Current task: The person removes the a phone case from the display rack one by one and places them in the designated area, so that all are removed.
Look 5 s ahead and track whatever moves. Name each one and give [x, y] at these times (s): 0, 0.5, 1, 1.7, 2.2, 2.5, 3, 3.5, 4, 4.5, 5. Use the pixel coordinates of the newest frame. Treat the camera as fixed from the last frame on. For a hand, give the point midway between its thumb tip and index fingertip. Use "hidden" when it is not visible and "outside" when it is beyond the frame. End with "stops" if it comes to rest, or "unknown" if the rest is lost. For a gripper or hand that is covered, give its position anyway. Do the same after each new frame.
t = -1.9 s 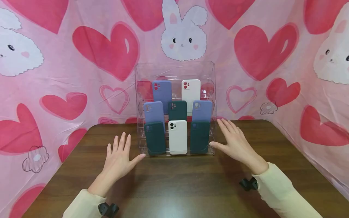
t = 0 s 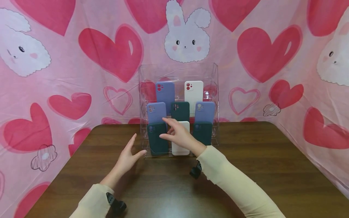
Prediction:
dark green phone case: [158, 139] [158, 139] [158, 139] [159, 141] [158, 135] [157, 139] [156, 156] [154, 168] [152, 176] [151, 182] [151, 184]
right hand: [160, 128] [160, 128] [161, 128] [162, 130] [163, 125] [163, 128] [161, 141] [160, 151] [158, 158] [157, 165] [158, 167]

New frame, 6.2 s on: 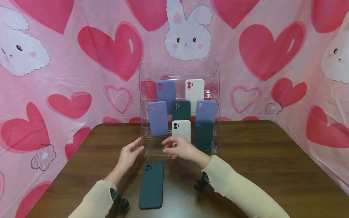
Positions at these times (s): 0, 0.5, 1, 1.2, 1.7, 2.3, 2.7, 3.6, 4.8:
white phone case: [181, 136] [181, 136] [181, 136] [181, 136] [182, 137] [182, 140] [182, 140] [183, 135] [177, 167]
right hand: [162, 149] [174, 129] [184, 122] [185, 122] [186, 123] [186, 127] [187, 128] [189, 124] [183, 146]

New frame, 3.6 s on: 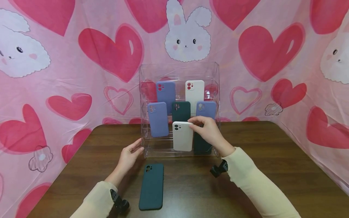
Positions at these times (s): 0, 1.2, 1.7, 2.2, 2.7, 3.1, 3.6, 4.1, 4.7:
white phone case: [183, 136] [177, 167] [176, 179] [176, 184] stops
right hand: [189, 124] [183, 147] [181, 158] [180, 164] [181, 164] [181, 165] [182, 161] [186, 151] [198, 132]

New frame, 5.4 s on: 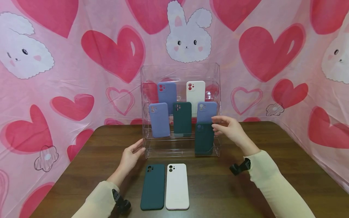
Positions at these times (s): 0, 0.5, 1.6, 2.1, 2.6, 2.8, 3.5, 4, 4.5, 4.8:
dark green phone case: [204, 139] [204, 139] [205, 140] [205, 140] [205, 135] [204, 135] [201, 160] [201, 178] [201, 182] [201, 183]
right hand: [212, 122] [214, 123] [213, 126] [214, 125] [215, 121] [216, 121] [210, 141] [207, 157] [204, 162] [204, 164]

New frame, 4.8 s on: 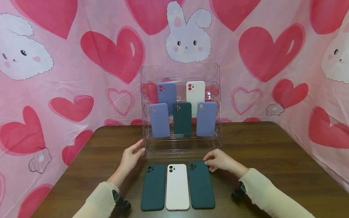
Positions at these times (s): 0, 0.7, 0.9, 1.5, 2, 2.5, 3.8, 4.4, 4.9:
lavender phone case: [206, 119] [206, 119] [206, 119] [206, 119] [206, 119] [206, 119] [207, 120] [211, 114] [216, 114]
right hand: [204, 164] [206, 165] [206, 164] [209, 148] [217, 121] [219, 105] [215, 108] [222, 102] [229, 103]

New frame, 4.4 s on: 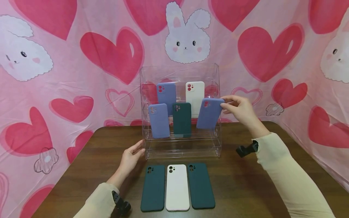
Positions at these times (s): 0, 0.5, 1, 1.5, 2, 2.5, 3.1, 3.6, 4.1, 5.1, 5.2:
lavender phone case: [210, 114] [214, 114] [214, 138] [219, 157] [224, 173] [225, 181] [224, 183] stops
right hand: [221, 102] [228, 103] [225, 124] [228, 140] [230, 155] [226, 163] [224, 165] [224, 165] [227, 155] [214, 127] [211, 125]

